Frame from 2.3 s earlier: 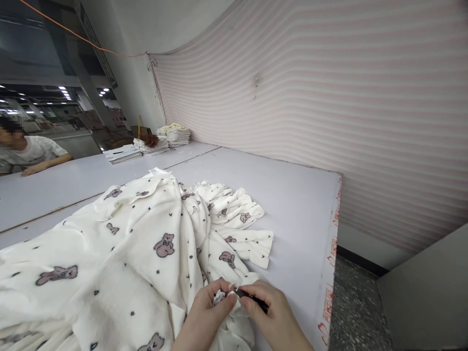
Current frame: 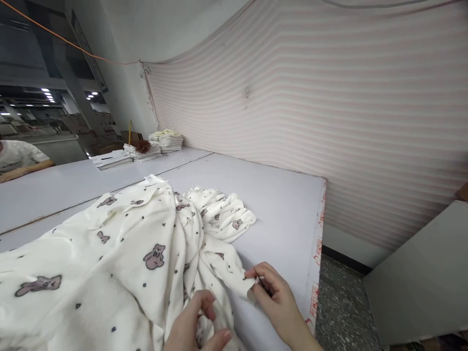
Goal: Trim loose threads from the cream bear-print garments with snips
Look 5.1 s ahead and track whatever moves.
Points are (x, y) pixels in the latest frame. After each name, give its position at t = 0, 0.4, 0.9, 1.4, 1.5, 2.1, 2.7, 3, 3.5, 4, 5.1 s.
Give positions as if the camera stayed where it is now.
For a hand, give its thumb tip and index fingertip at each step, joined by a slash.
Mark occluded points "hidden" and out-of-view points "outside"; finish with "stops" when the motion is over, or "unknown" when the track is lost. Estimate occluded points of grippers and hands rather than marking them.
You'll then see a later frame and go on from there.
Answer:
black thread snips: (264, 285) (253, 305) (258, 306) (242, 300) (247, 293) (245, 300) (244, 298) (241, 295) (253, 293) (271, 292) (190, 207)
cream bear-print garments: (132, 273) (129, 276) (128, 278) (128, 275) (129, 275) (125, 277) (126, 276) (125, 277) (126, 278) (129, 278) (145, 241)
left hand: (225, 324)/(219, 300) (219, 306)/(225, 309) (220, 306)/(224, 307) (226, 292)/(229, 301) (229, 295)/(230, 295) (224, 292)/(226, 293) (226, 294)/(228, 299) (227, 296)/(228, 292) (223, 298)/(218, 287) (223, 307)/(230, 309) unknown
right hand: (251, 283)/(246, 280) (246, 310)/(242, 301) (243, 314)/(236, 300) (232, 295)/(229, 291) (234, 290)/(231, 295) (235, 303)/(228, 304) (230, 300)/(223, 305) (231, 300)/(228, 314) (239, 299)/(236, 289) (252, 289)/(255, 297) (187, 207)/(188, 204)

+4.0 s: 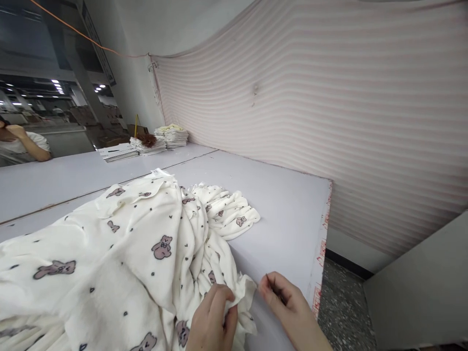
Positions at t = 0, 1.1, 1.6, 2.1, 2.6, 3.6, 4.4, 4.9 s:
black thread snips: (276, 291) (195, 203) (239, 248) outside outside outside outside outside
cream bear-print garments: (137, 267) (151, 233) (149, 267) (126, 324) outside outside outside outside
right hand: (257, 287)/(259, 294) (192, 203)/(192, 200) (236, 245)/(229, 242) outside/(308, 346) outside outside outside outside

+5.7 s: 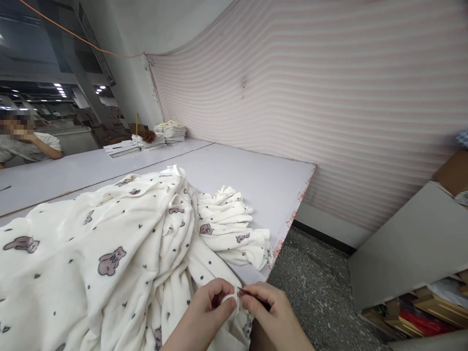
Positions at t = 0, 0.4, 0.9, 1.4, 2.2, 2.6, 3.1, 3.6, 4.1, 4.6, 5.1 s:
black thread snips: (254, 298) (263, 260) (260, 272) (259, 284) (261, 274) (250, 274) (248, 279) (263, 270) (274, 257) (262, 271) (268, 291)
cream bear-print garments: (124, 263) (141, 247) (142, 243) (140, 246) (139, 244) (140, 243) (140, 243) (144, 237) (147, 236) (146, 239) (146, 241)
left hand: (236, 295)/(234, 301) (245, 260)/(244, 244) (225, 274)/(230, 271) (224, 278)/(227, 282) (235, 269)/(235, 273) (239, 275)/(238, 276) (234, 269)/(233, 275) (234, 268)/(230, 276) (252, 274)/(249, 262) (230, 272)/(230, 274) (226, 286)/(235, 286)
right hand: (247, 292)/(241, 291) (253, 256)/(251, 263) (254, 275)/(249, 267) (247, 281)/(242, 283) (249, 269)/(244, 269) (243, 266)/(239, 269) (243, 278)/(237, 270) (253, 267)/(253, 256) (264, 252)/(261, 251) (261, 277)/(251, 258) (260, 291)/(252, 276)

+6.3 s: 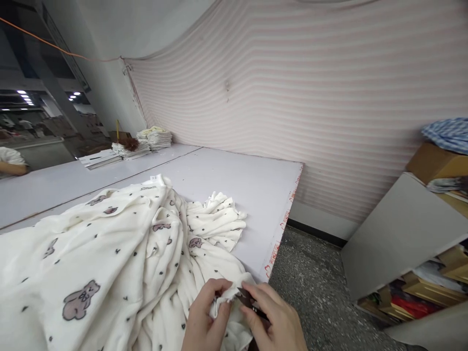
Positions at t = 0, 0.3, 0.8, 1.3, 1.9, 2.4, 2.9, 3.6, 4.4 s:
black thread snips: (252, 303) (246, 301) (247, 296) (248, 287) (250, 279) (245, 226) (248, 241) (233, 264) (226, 255)
cream bear-print garments: (118, 270) (118, 270) (117, 271) (118, 265) (122, 258) (123, 253) (125, 248) (122, 253) (120, 253)
left hand: (227, 296)/(232, 290) (228, 290)/(233, 285) (230, 290)/(236, 284) (234, 284)/(235, 270) (235, 275)/(238, 282) unknown
right hand: (247, 305)/(239, 286) (244, 304)/(236, 282) (246, 298)/(238, 280) (240, 285)/(234, 285) (240, 277)/(235, 281) (238, 226)/(238, 231) (237, 239)/(238, 244) (228, 264)/(220, 265) (220, 250)/(217, 255)

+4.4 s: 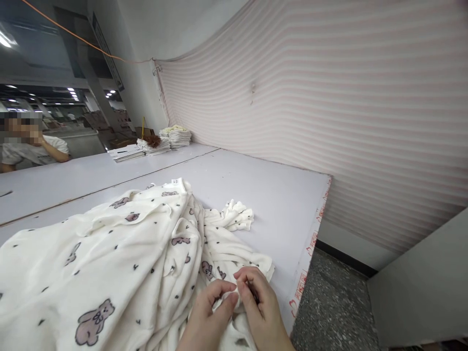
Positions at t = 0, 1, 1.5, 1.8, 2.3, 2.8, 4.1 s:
black thread snips: (252, 291) (256, 270) (268, 262) (274, 263) (288, 311) (270, 330) (273, 302)
cream bear-print garments: (137, 271) (140, 266) (144, 260) (148, 264) (147, 276) (143, 279) (141, 275)
right hand: (245, 283)/(240, 289) (251, 265)/(245, 255) (256, 262)/(256, 268) (265, 267)/(263, 268) (270, 309)/(263, 293) (271, 336)/(259, 317) (263, 296)/(261, 302)

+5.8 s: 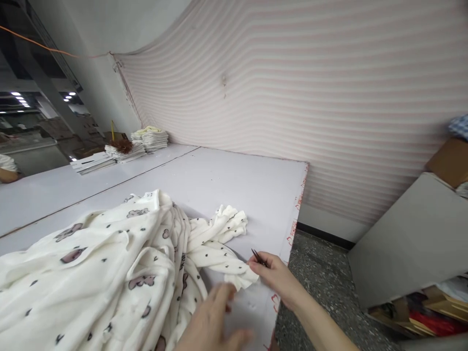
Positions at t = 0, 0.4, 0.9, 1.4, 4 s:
black thread snips: (260, 258) (261, 283) (255, 295) (255, 278) (230, 278)
cream bear-print garments: (110, 278) (119, 272) (115, 276) (114, 277) (137, 260)
left hand: (243, 330)/(240, 305) (230, 288)/(235, 289) (225, 289)/(231, 290) (230, 282)/(232, 287) unknown
right hand: (250, 261)/(249, 266) (249, 280)/(247, 275) (245, 298)/(238, 290) (247, 278)/(245, 278) (228, 280)/(223, 258)

